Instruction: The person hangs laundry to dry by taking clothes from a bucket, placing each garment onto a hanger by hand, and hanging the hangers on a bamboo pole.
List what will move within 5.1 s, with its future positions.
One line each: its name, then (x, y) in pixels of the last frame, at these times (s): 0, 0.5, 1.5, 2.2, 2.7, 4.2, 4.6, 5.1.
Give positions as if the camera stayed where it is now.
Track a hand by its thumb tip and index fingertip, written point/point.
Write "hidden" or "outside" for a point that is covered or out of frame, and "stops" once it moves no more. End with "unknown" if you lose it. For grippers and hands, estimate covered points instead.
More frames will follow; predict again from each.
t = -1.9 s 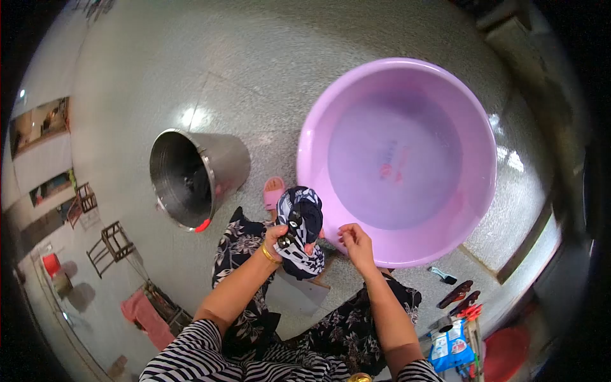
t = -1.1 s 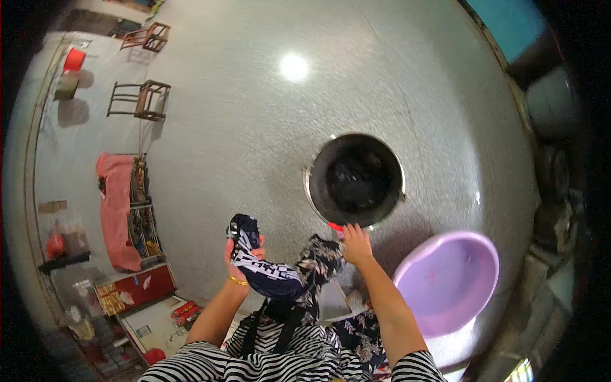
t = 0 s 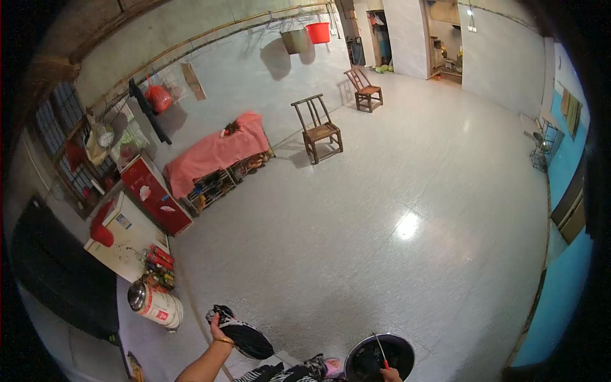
navy and white patterned shirt: (239, 333) (229, 318) (264, 213) (277, 155) (279, 167) (293, 149) (318, 143) (314, 156)
metal bucket with red grip: (379, 360) (408, 357) (422, 240) (398, 175) (379, 152) (354, 127) stops
black drawstring shorts: (374, 361) (395, 322) (422, 242) (398, 177) (377, 154) (356, 127) stops
left hand: (217, 312)/(224, 311) (225, 303)/(223, 303) (245, 205)/(247, 208) (267, 149)/(268, 151) (267, 161)/(269, 165) (279, 144)/(280, 147) (303, 136)/(304, 141) (302, 156)/(303, 158)
right hand: (380, 368)/(379, 369) (407, 355)/(406, 359) (439, 240)/(437, 244) (415, 171)/(415, 171) (387, 155)/(388, 153) (348, 112)/(349, 108) (317, 106)/(316, 104) (320, 109)/(318, 109)

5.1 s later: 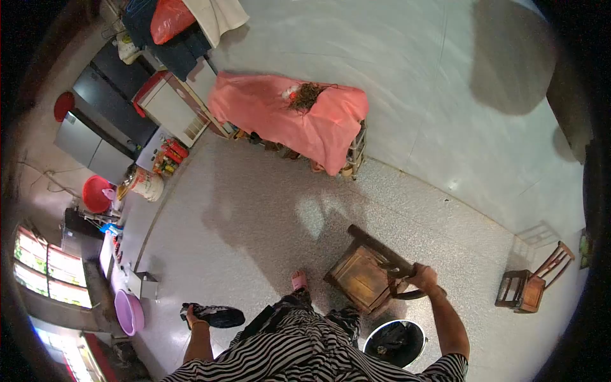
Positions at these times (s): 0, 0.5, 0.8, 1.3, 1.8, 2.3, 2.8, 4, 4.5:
navy and white patterned shirt: (214, 315) (197, 289) (193, 299) (202, 272) (234, 208) (270, 194) (291, 208) (448, 191) (503, 207)
dark wooden chair: (372, 272) (311, 244) (285, 217) (302, 180) (306, 160) stops
left hand: (189, 305)/(192, 305) (181, 284)/(184, 282) (184, 291)/(184, 290) (189, 274)/(186, 272) (221, 213)/(223, 203) (253, 196)/(266, 193) (280, 208)/(300, 189) (432, 194)/(445, 182) (363, 192)/(366, 184)
right hand: (406, 281)/(414, 270) (323, 251)/(332, 238) (302, 219)/(307, 204) (321, 154)/(325, 141) (298, 142)/(294, 136) (103, 330)/(83, 274) (117, 372)/(103, 341) (497, 208)/(494, 200) (586, 198)/(584, 173)

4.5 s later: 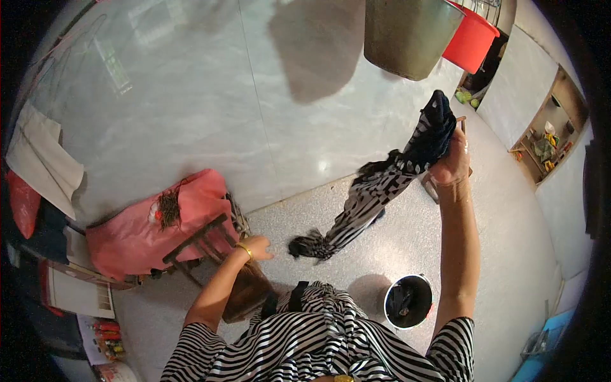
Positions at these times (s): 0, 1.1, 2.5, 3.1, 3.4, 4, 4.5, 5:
navy and white patterned shirt: (387, 181) (372, 148) (326, 176) (357, 177) (341, 211) (335, 207) (270, 200) (227, 189)
left hand: (277, 252)/(272, 243) (293, 71)/(289, 62) (252, 118)/(246, 119) (305, 140)/(308, 121) (279, 147)/(285, 139) (327, 116)/(342, 125) (278, 114)/(292, 120) (209, 104)/(228, 95)
right hand: (448, 114)/(435, 100) (478, 92)/(476, 76) (389, 110)/(377, 95) (416, 108)/(406, 105) (396, 161)/(390, 155) (394, 115)/(368, 109) unknown

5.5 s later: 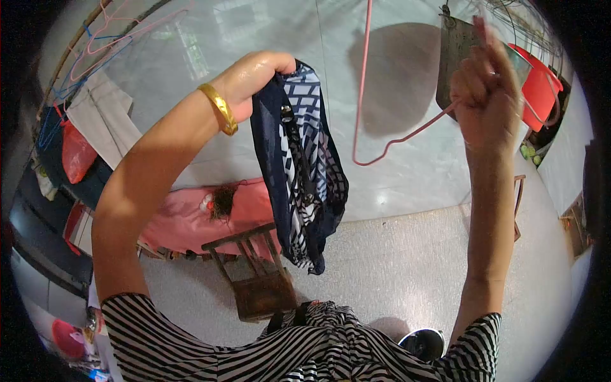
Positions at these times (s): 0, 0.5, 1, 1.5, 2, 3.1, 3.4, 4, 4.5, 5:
navy and white patterned shirt: (301, 167) (329, 164) (379, 191) (395, 200) (386, 211) (405, 123) (339, 67) (285, 78) (231, 93) (231, 93)
pink plastic hanger: (420, 100) (376, 104) (434, 115) (462, 139) (464, 141) outside outside outside hidden hidden
left hand: (291, 71)/(306, 78) (254, 42)/(264, 43) (308, 97)/(334, 89) (354, 138)/(369, 118) (401, 97)/(361, 115) (317, 156)/(326, 145) (281, 133)/(289, 107) (259, 132)/(259, 115) (260, 167)/(261, 161) (290, 267)/(289, 266)
right hand: (493, 43)/(467, 26) (403, 105)/(393, 112) (456, 102)/(450, 117) (483, 129)/(475, 141) (484, 130)/(472, 145) outside outside outside (431, 209)/(434, 205) (407, 361)/(406, 362)

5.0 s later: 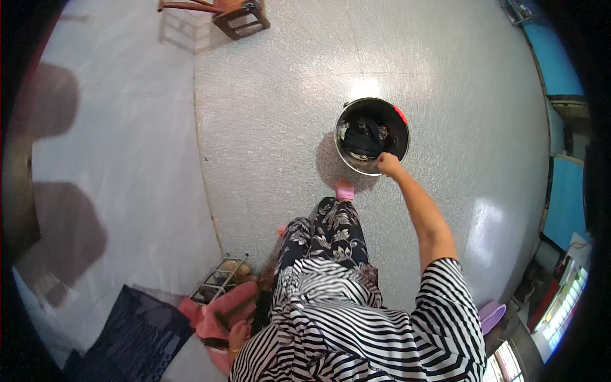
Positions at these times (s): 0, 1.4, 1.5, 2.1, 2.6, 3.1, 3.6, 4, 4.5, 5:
black drawstring shorts: (365, 138) (327, 174) (286, 206) (179, 169) (149, 243) (150, 198) (148, 178) (158, 195) (114, 219) (179, 216)
left hand: (244, 326)/(243, 321) (317, 214)/(313, 191) (290, 216)/(284, 194) (143, 196)/(123, 173) (95, 277)/(89, 261) (172, 258)/(137, 261) (161, 258)/(133, 242) (114, 244)/(97, 233) (61, 315)/(52, 298) (140, 290)/(134, 277)
right hand: (378, 162)/(377, 162) (343, 214)/(319, 202) (303, 278)/(273, 272) (182, 266)/(173, 219) (158, 304)/(96, 257) (36, 266)/(51, 247) (61, 266)/(55, 247) (53, 215)/(33, 199) (98, 128)/(102, 130) (110, 157)/(112, 153)

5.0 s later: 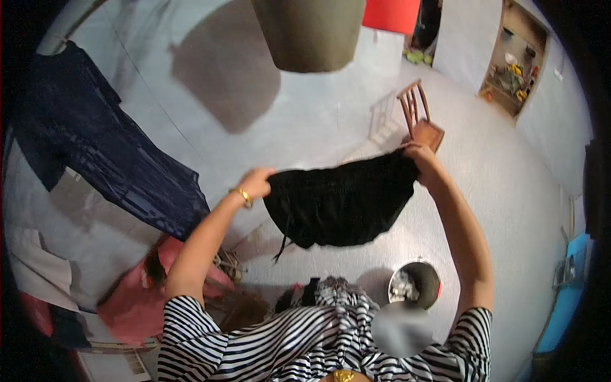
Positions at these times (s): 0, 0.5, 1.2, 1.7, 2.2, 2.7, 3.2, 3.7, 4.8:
black drawstring shorts: (339, 202) (352, 224) (282, 254) (266, 252) (263, 243) (262, 202) (272, 180) (275, 166) (298, 171)
pink plastic hanger: hidden hidden hidden outside outside (294, 122) (368, 100) (372, 221) (313, 144)
left hand: (269, 188)/(277, 180) (322, 237)/(325, 222) (291, 207)/(288, 206) (254, 215)/(257, 218) (263, 200)/(263, 193) (242, 153)/(249, 154) (233, 99)/(240, 102) (244, 66)/(249, 72) (269, 93)/(265, 90)
right hand: (404, 156)/(396, 153) (353, 168)/(333, 156) outside unknown

